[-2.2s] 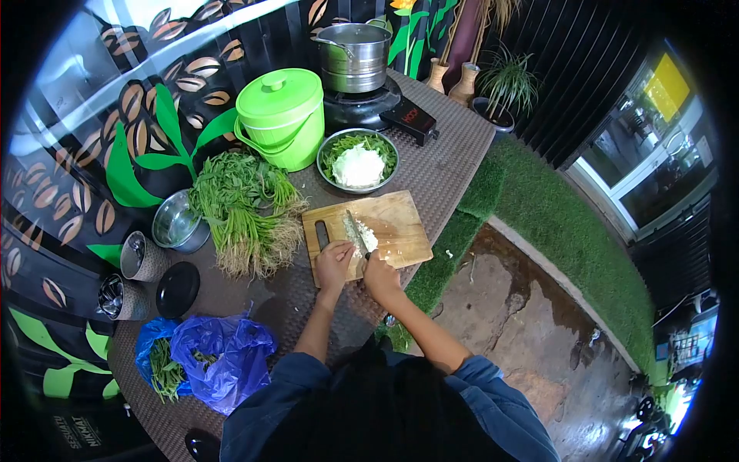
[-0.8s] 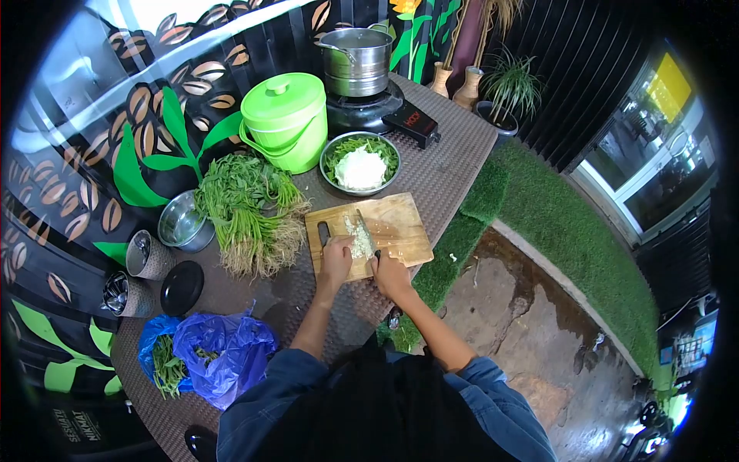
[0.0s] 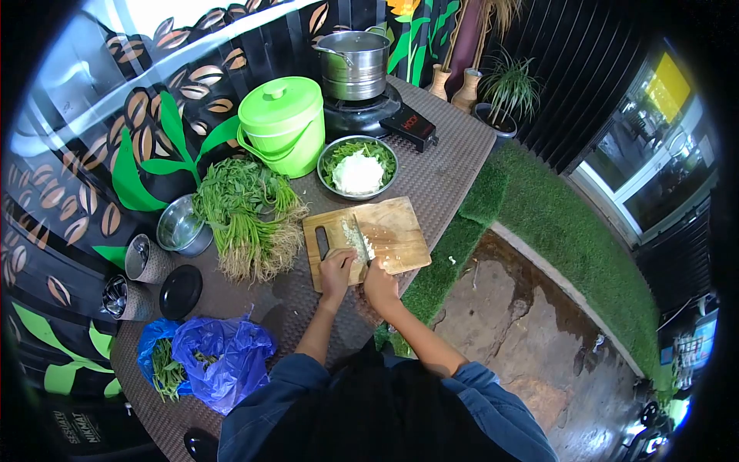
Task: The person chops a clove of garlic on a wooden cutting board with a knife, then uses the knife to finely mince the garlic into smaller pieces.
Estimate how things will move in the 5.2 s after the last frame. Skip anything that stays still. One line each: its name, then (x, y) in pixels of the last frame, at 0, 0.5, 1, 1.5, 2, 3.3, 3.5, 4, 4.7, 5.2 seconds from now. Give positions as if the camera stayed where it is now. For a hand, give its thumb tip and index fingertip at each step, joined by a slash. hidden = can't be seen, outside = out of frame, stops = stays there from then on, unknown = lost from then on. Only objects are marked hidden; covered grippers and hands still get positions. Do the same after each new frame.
right hand: (367, 267)/(376, 264) (367, 260)/(379, 260) (370, 260)/(381, 258) (382, 257)/(388, 254) (371, 263)/(381, 260) (365, 266)/(375, 263) stops

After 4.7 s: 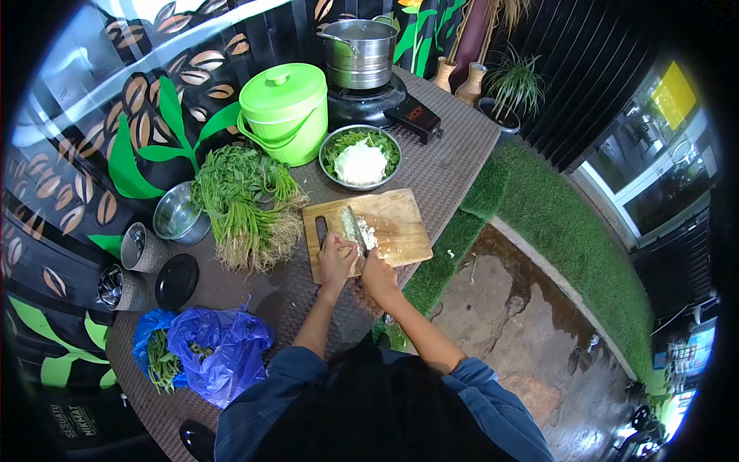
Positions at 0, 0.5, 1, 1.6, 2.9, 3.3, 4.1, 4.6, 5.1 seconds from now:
right hand: (360, 259)/(375, 254) (364, 259)/(377, 254) (365, 257)/(374, 252) (363, 263)/(375, 258) (371, 256)/(381, 255) (366, 256)/(378, 256) (369, 259)/(377, 257) (374, 252)/(384, 246) (366, 251)/(378, 248)

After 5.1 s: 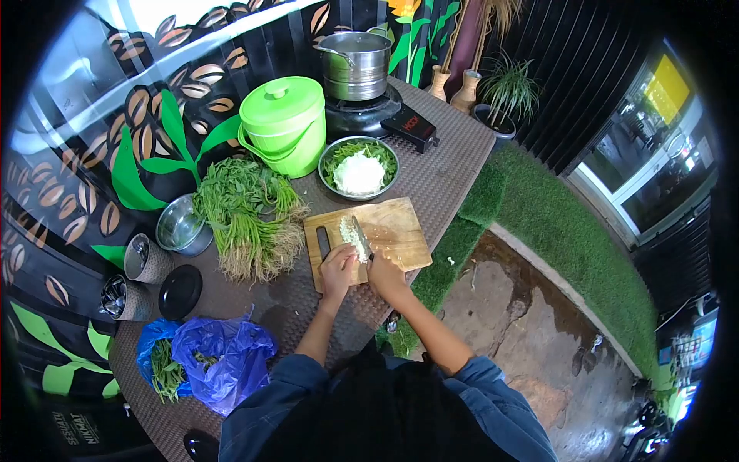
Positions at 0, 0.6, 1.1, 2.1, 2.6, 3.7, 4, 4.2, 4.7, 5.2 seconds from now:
kitchen knife with black handle: (365, 243) (359, 241) (359, 245) (357, 244) (365, 244) (382, 226) (392, 229) (397, 235) (374, 243) (368, 246)
left hand: (353, 254)/(352, 245) (354, 255)/(354, 241) (356, 254)/(353, 239) (354, 254)/(352, 239) (351, 254)/(351, 244) (338, 251)/(338, 244) (340, 248)/(336, 233) (344, 248)/(345, 237) (353, 247)/(354, 239) (353, 248)/(352, 242)
right hand: (367, 259)/(378, 255) (363, 262)/(374, 259) (362, 266)/(373, 262) (359, 263)/(372, 261) (376, 260)/(387, 260) (394, 220)/(386, 218) (412, 235)/(407, 226) (420, 249)/(420, 237) (380, 262)/(389, 256) (371, 266)/(381, 267)

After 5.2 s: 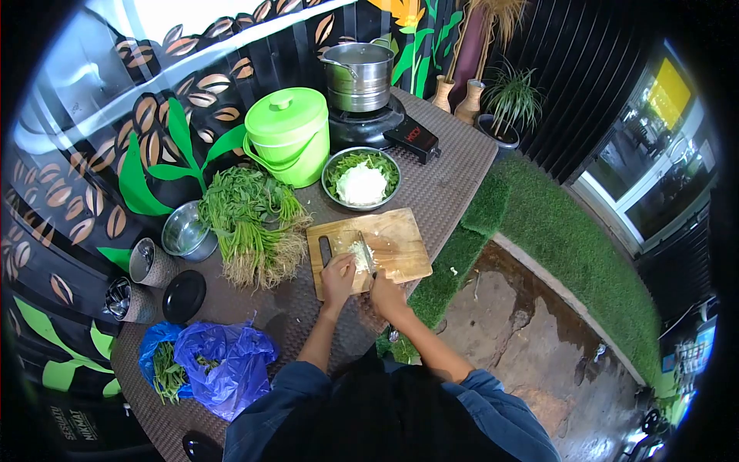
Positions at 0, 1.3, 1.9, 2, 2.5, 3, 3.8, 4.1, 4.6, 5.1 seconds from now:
kitchen knife with black handle: (368, 256) (362, 252) (358, 256) (360, 254) (360, 257) (382, 260) (387, 265) (386, 269) (396, 274) (394, 277)
left hand: (354, 258)/(353, 252) (354, 264)/(354, 259) (354, 265)/(353, 259) (354, 264)/(353, 260) (355, 264)/(354, 259) (370, 259)/(366, 254) (383, 265)/(364, 240) (377, 254)/(358, 234) (368, 234)/(355, 223) (373, 241)/(363, 234)
right hand: (371, 276)/(381, 276) (370, 279)/(377, 273) (360, 282)/(374, 276) (362, 276)/(374, 271) (366, 280)/(377, 274) (389, 267)/(388, 279) (396, 267)/(396, 281) (397, 271)/(398, 285) (410, 280)/(410, 293) (407, 283)/(408, 296)

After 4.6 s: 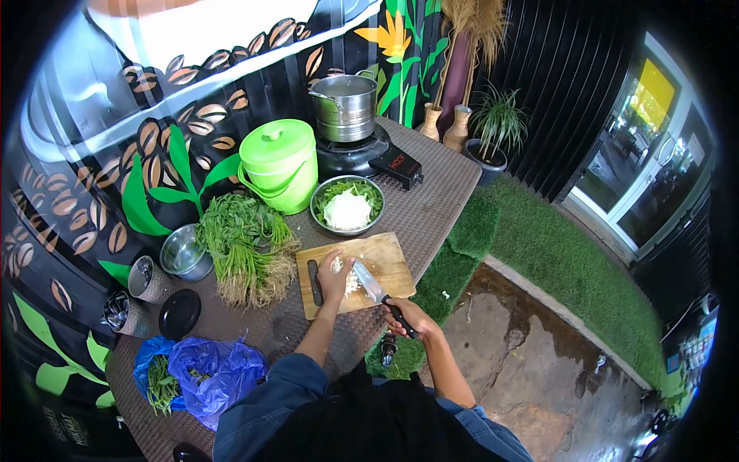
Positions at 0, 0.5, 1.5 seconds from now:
left hand: (352, 256)/(340, 246) (357, 263)/(347, 256) (383, 286)/(341, 256)
right hand: (390, 296)/(390, 308) (388, 300)/(389, 312) (380, 308)/(388, 299)

